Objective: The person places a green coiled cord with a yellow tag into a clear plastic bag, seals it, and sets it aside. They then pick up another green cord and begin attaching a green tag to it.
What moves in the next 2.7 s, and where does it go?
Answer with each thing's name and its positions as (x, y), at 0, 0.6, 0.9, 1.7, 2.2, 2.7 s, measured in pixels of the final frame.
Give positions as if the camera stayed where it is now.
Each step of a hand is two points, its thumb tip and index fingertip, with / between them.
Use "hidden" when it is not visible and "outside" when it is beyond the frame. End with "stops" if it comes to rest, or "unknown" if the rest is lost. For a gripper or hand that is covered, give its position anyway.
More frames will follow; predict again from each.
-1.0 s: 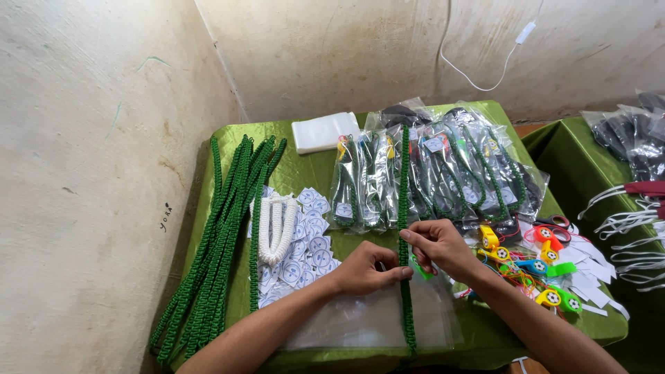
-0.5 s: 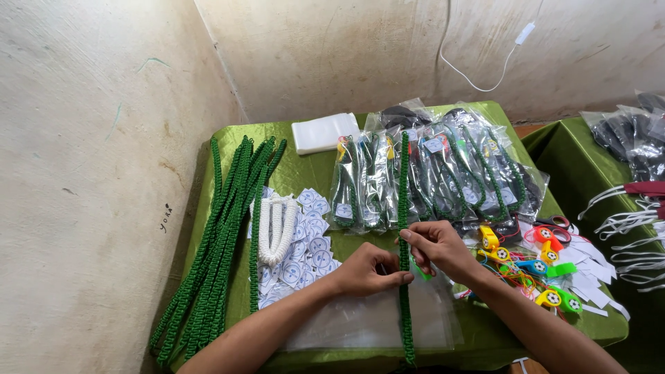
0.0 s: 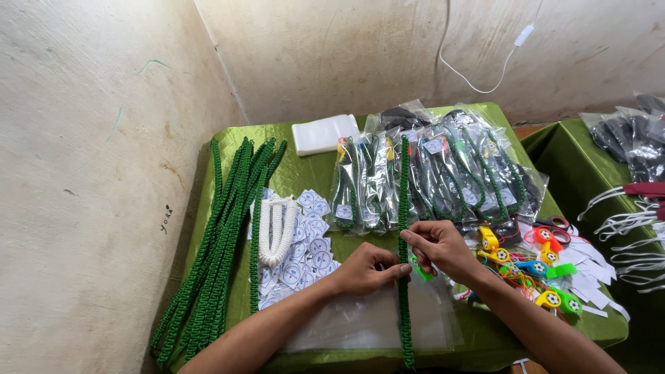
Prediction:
green braided cord: (403, 251) (404, 254) (403, 257) (404, 261) (402, 264) (404, 268)
left hand: (410, 266)/(396, 282) (411, 277)/(398, 285) (411, 275)/(398, 282) (412, 277)/(398, 282) (411, 268)/(399, 279) (412, 283)/(394, 286)

